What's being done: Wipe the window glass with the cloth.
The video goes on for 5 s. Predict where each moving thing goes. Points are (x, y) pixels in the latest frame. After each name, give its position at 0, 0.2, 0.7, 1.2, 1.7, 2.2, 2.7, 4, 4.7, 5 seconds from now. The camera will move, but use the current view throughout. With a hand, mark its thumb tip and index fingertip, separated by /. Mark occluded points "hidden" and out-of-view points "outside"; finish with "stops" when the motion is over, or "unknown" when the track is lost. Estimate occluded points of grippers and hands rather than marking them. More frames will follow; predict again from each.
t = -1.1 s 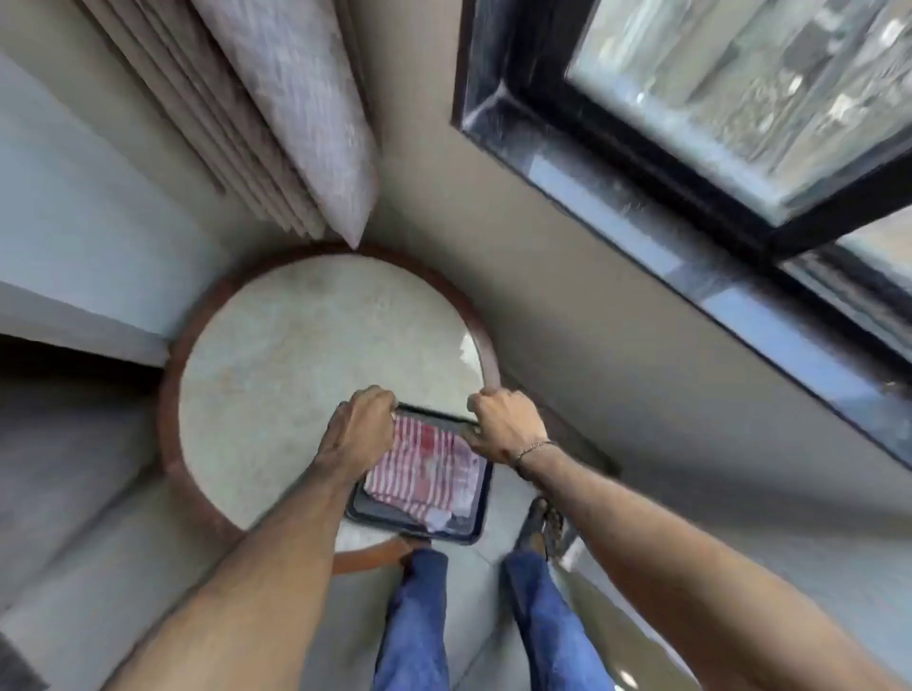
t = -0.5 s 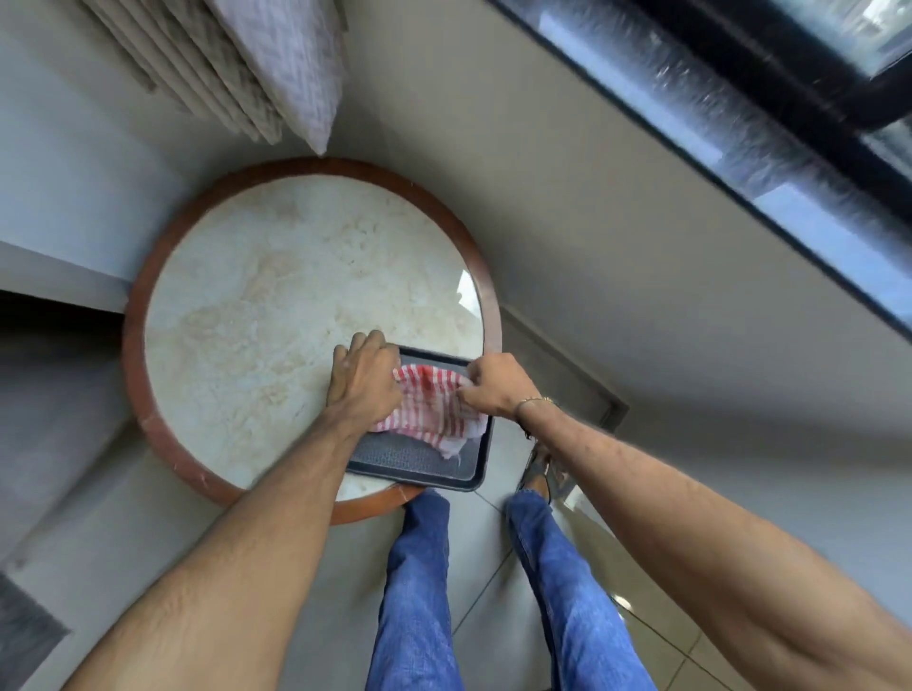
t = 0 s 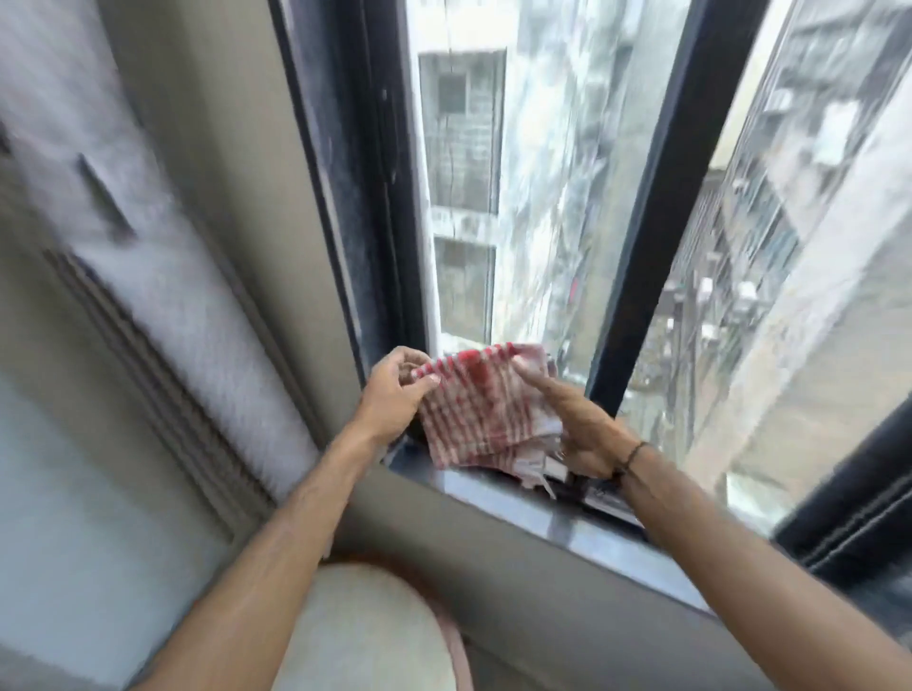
red and white checked cloth: (484, 409) (534, 130) outside (490, 25) outside outside outside outside outside (909, 111)
left hand: (447, 338)/(441, 329) (457, 99)/(453, 89) outside outside outside outside outside outside outside (753, 32)/outside
right hand: (506, 334)/(491, 350) (555, 87)/(536, 90) (548, 45)/outside (500, 79)/outside (510, 72)/outside (585, 56)/outside outside outside outside (830, 136)/outside

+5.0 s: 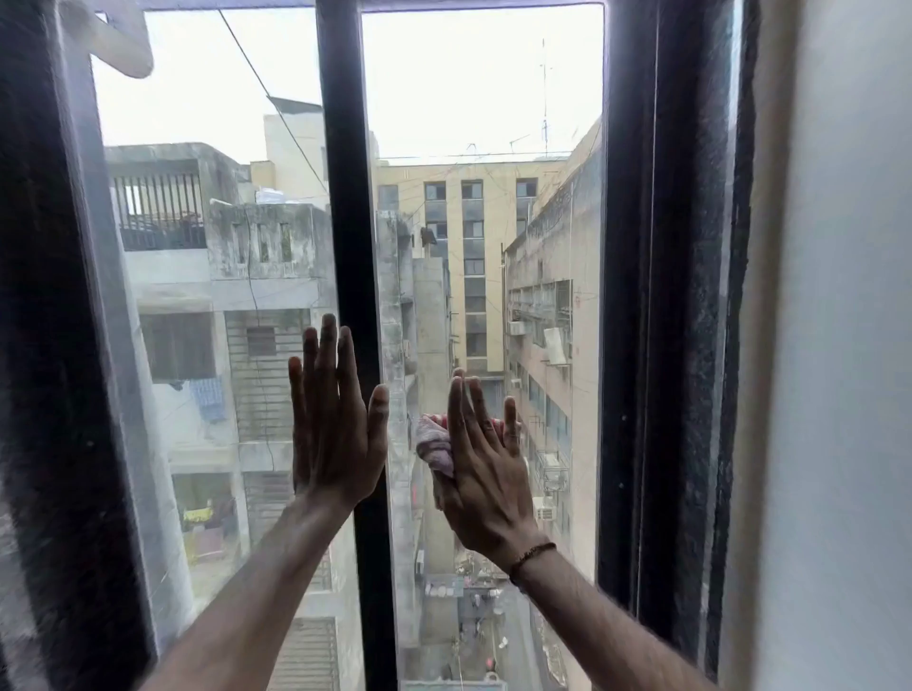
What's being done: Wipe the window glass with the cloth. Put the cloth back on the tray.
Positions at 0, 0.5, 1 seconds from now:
red and white checked cloth: (453, 453) outside outside
left hand: (373, 398)/(343, 352) outside outside
right hand: (443, 449)/(467, 383) outside outside

